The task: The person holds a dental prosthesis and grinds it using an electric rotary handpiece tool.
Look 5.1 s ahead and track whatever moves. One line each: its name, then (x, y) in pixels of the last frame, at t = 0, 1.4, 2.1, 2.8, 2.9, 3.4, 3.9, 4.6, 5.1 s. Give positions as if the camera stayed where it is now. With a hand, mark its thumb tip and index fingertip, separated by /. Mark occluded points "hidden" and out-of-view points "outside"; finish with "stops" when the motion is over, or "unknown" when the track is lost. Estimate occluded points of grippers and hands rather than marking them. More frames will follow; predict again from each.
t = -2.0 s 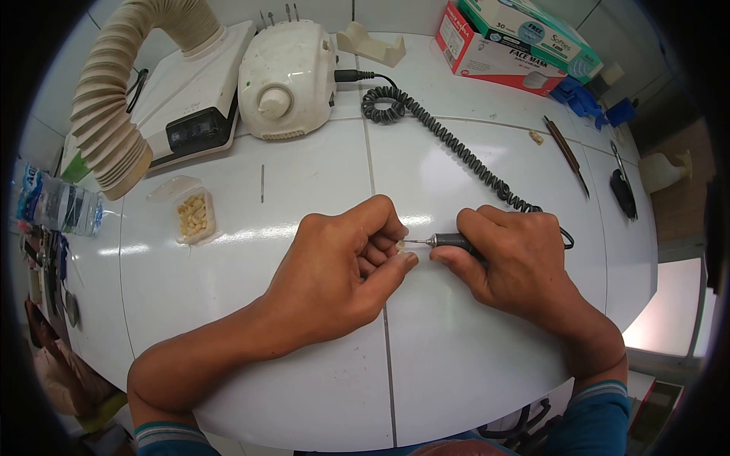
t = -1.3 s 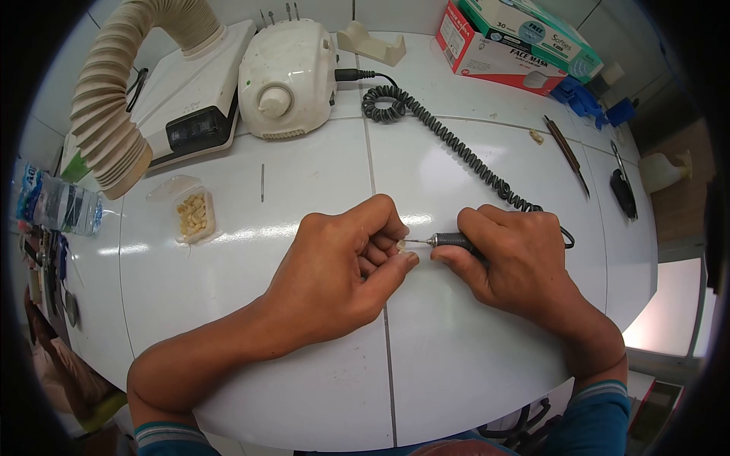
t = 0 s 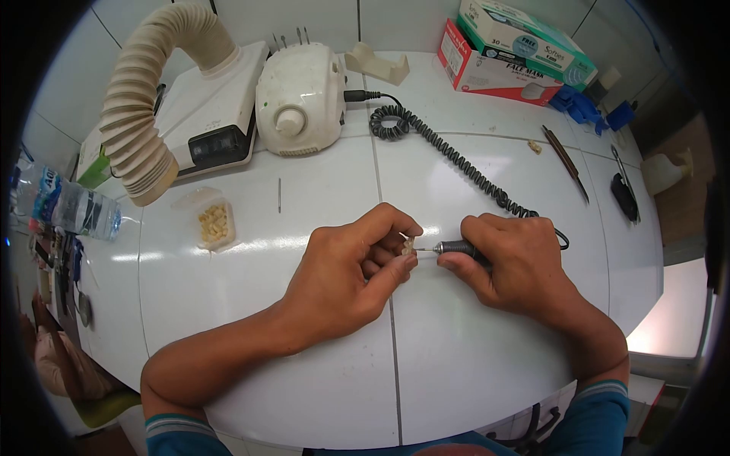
small ivory dental prosthesis: (408, 245) (432, 247) (431, 254) (429, 262) (428, 261) (408, 225) (399, 222) (400, 228) (402, 236)
black rotary handpiece with coiled cord: (459, 249) (471, 239) (455, 243) (470, 264) (468, 263) (472, 232) (463, 236) (457, 239) (455, 243)
left hand: (410, 259)/(409, 238) (404, 264)/(398, 224) (377, 224)/(381, 192) (417, 267)/(417, 252) (417, 270)/(416, 257) (401, 235)/(394, 225) (401, 235)/(405, 212) (405, 246)/(405, 215) (403, 250)/(406, 222)
right hand: (440, 262)/(479, 252) (445, 261)/(483, 243) (435, 258)/(432, 235) (431, 279)/(443, 258) (430, 279)/(446, 260) (447, 253)/(480, 238) (437, 257)/(477, 240) (437, 257)/(475, 241) (434, 264)/(474, 242)

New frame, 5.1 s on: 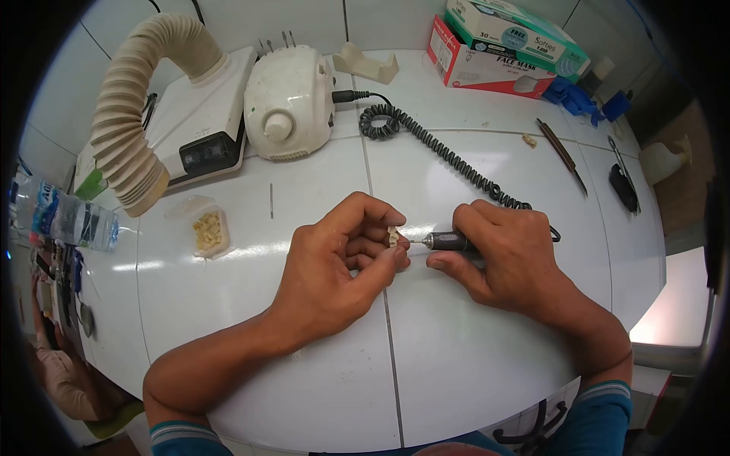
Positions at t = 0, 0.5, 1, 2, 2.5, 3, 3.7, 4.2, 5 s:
left hand: (396, 251)/(398, 222) (400, 253)/(401, 233) (395, 251)/(399, 236) stops

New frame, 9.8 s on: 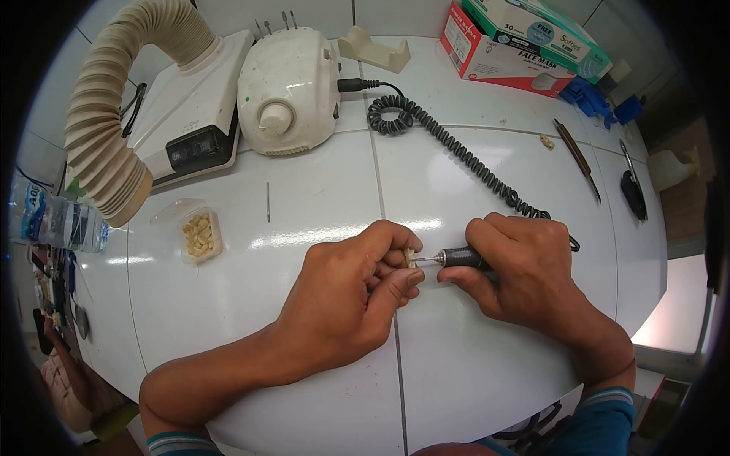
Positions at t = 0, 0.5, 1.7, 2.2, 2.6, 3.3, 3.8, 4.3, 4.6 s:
small ivory dental prosthesis: (409, 258) (409, 257) (410, 258) (410, 257) (410, 256) (409, 255) (406, 238) (384, 229) (392, 245)
black rotary handpiece with coiled cord: (461, 258) (462, 259) (462, 259) (461, 257) (461, 257) (462, 257) (466, 244) (471, 251) (476, 256)
right hand: (439, 277)/(488, 259) (440, 278)/(488, 259) (440, 278)/(488, 259) (439, 277)/(488, 259) (440, 277)/(487, 259) (441, 276)/(487, 256) (447, 267)/(481, 247) (456, 284)/(478, 248) (465, 289)/(483, 255)

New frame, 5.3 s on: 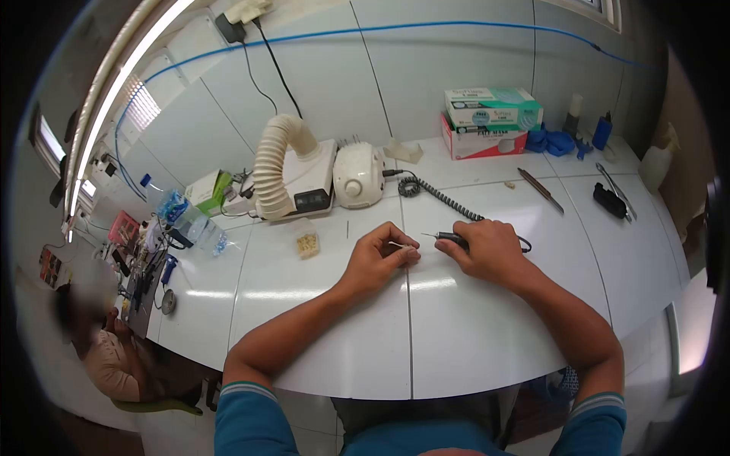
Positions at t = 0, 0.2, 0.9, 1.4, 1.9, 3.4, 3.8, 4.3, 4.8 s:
black rotary handpiece with coiled cord: (451, 237) (451, 240) (444, 257) stops
left hand: (412, 250)/(408, 246) (408, 248)/(409, 241) (411, 258)/(419, 236) (412, 263)/(410, 246) (415, 266)/(410, 255) stops
right hand: (438, 245)/(464, 247) (438, 247)/(466, 249) (432, 269)/(459, 256) stops

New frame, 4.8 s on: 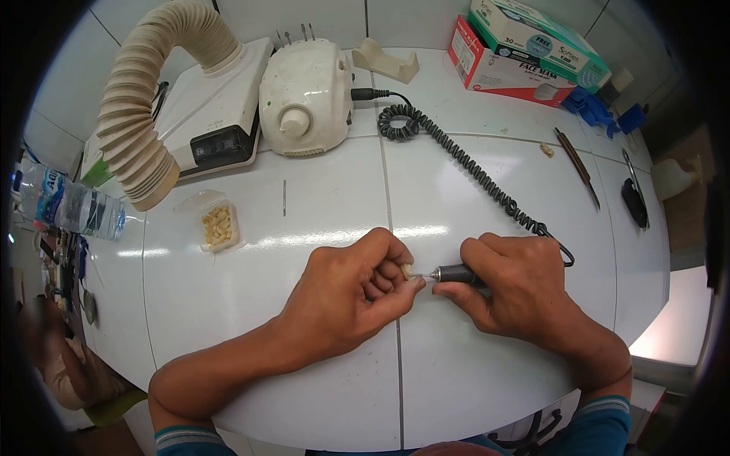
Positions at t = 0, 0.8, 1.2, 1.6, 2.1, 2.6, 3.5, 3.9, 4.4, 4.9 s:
left hand: (417, 289)/(399, 271) (418, 290)/(399, 273) (419, 290)/(398, 272) (419, 290)/(398, 272) (412, 286)/(398, 265) (407, 288)/(398, 258) (406, 287)/(400, 260) stops

